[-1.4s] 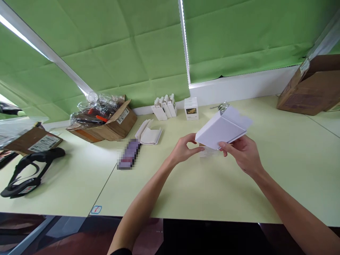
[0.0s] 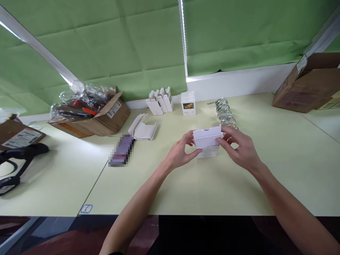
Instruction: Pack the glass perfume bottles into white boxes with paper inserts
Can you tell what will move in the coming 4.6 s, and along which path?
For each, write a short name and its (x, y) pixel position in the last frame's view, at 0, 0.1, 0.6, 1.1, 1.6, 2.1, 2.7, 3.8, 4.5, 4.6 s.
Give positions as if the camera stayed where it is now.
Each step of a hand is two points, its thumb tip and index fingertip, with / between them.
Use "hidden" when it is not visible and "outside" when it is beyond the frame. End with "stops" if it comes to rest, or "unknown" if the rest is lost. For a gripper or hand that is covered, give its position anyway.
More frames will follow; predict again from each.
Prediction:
white box with red picture: (207, 150) (207, 150) (204, 145) (204, 141) (193, 131) stops
clear glass perfume bottle: (231, 130) (231, 130) (231, 130) (231, 130) (231, 130) (232, 130) (234, 127) (206, 149) stops
gold spray pump: (230, 138) (230, 138) (230, 138) (230, 138) (230, 138) (230, 138) (230, 138) (232, 137) (207, 144) (206, 144)
left hand: (200, 150)/(197, 130) (200, 150)/(197, 130) (197, 146)/(198, 142) (196, 141)/(196, 136) (186, 132)/(185, 129) (187, 136)/(185, 126) (186, 138)/(178, 124) (204, 154)/(203, 147) stops
right hand: (219, 139)/(215, 131) (217, 141)/(213, 136) (217, 144)/(210, 142) (219, 139)/(213, 134) (236, 130)/(237, 124) (232, 132)/(232, 127) (234, 130)/(235, 126) (234, 138)/(231, 140) (209, 145)/(202, 145) (209, 146)/(202, 146)

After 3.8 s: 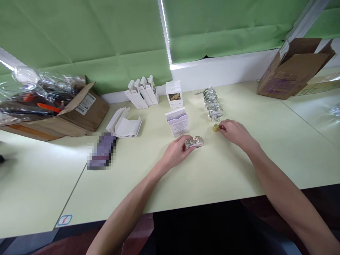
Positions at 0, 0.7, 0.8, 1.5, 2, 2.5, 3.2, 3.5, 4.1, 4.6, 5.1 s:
gold spray pump: (219, 127) (195, 137) stops
right hand: (221, 128)/(219, 131) (196, 138)/(190, 139) (197, 138)/(190, 139) (194, 140)/(196, 141) (193, 142)/(198, 140) (193, 143)/(196, 140) (190, 136)/(194, 142) (190, 136)/(196, 143) (189, 136)/(197, 143) (190, 136)/(192, 141) (202, 119)/(202, 129)

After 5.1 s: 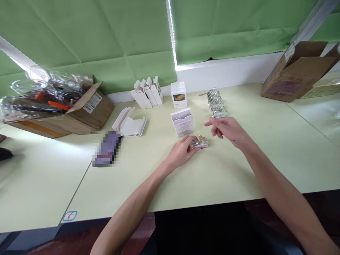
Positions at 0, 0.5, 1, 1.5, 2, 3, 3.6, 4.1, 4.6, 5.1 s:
white box with red picture: (183, 123) (183, 123) (183, 123) (183, 123) (183, 123) (188, 127) (195, 134) stops
clear glass perfume bottle: (199, 143) (199, 143) (200, 143) (199, 144) (200, 143) (198, 136) (197, 130) (197, 133) (196, 133) (193, 132)
gold bottle cap: hidden (219, 128) (203, 133) (201, 137) (201, 137) (212, 130) (211, 125) (205, 129) (204, 128) (202, 128)
left hand: (198, 148)/(198, 140) (198, 148)/(197, 140) (198, 148)/(198, 141) (199, 148)/(198, 141) (199, 147)/(198, 142) (185, 131)/(184, 123) (193, 141)/(189, 133) stops
right hand: (208, 119)/(206, 129) (216, 130)/(216, 131) (205, 134)/(200, 129) (199, 140)/(193, 135) (198, 144)/(197, 134) (203, 140)/(205, 134) (203, 134)/(202, 128) (201, 136)/(198, 131) (201, 135)/(207, 137) (198, 132)/(194, 136)

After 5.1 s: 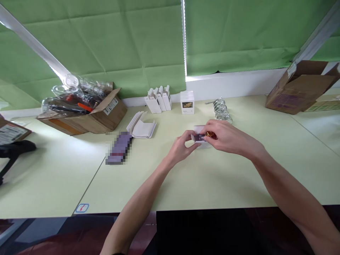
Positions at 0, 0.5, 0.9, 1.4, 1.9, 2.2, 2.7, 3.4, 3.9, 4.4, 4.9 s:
left hand: (199, 144)/(197, 137) (200, 143)/(197, 137) (199, 143)/(196, 137) (200, 143)/(196, 137) (200, 143)/(196, 137) (199, 143)/(197, 136) (199, 144)/(194, 131) (199, 139)/(199, 136) (198, 138)/(199, 137) (197, 138)/(193, 125) (194, 138)/(200, 134)
right hand: (206, 137)/(201, 141) (206, 136)/(205, 142) (208, 137)/(211, 143) (206, 135)/(207, 143) (207, 137)/(204, 144) (208, 138)/(204, 145) (223, 128)/(219, 129) (214, 133)/(213, 127) (210, 135)/(208, 135) (213, 132)/(211, 127) (210, 138)/(205, 133)

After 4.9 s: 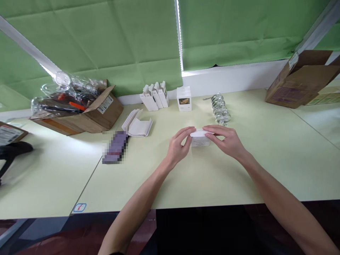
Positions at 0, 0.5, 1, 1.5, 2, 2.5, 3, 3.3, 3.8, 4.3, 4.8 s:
white box with red picture: (200, 138) (200, 138) (200, 138) (200, 138) (199, 133) (194, 131) (192, 132) (186, 121) (184, 107) stops
left hand: (190, 135)/(196, 131) (194, 136)/(197, 132) (193, 138)/(197, 132) (194, 139)/(198, 135) (196, 137)/(195, 135) (201, 148)/(201, 133) (190, 139)/(187, 133) (185, 129)/(183, 124) (183, 114)/(177, 108) (185, 112)/(182, 112) (182, 118)/(178, 115)
right hand: (207, 135)/(201, 130) (207, 135)/(200, 131) (207, 136)/(201, 132) (206, 136)/(201, 134) (207, 136)/(206, 127) (196, 143)/(198, 138) (199, 141)/(196, 132) (198, 142)/(198, 131) (198, 143)/(197, 132) stops

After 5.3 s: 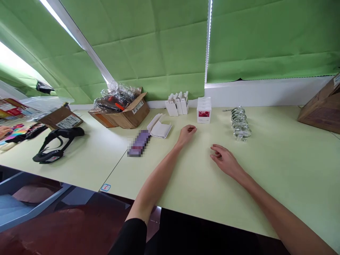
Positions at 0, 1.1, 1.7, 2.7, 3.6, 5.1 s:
white box with green picture: (184, 103) (188, 114) (206, 146) stops
white folded paper insert: (160, 128) (160, 128) (160, 128) (161, 128) (182, 143) (185, 142)
left hand: (196, 129)/(196, 129) (186, 111)/(186, 109) (197, 148)/(201, 138) (157, 130)/(158, 129) (176, 135)/(176, 136) (208, 168)/(208, 160)
right hand: (212, 155)/(209, 149) (210, 156)/(207, 151) (211, 153)/(211, 145) (221, 157)/(219, 147) (253, 135)/(246, 131) (248, 134)/(251, 131)

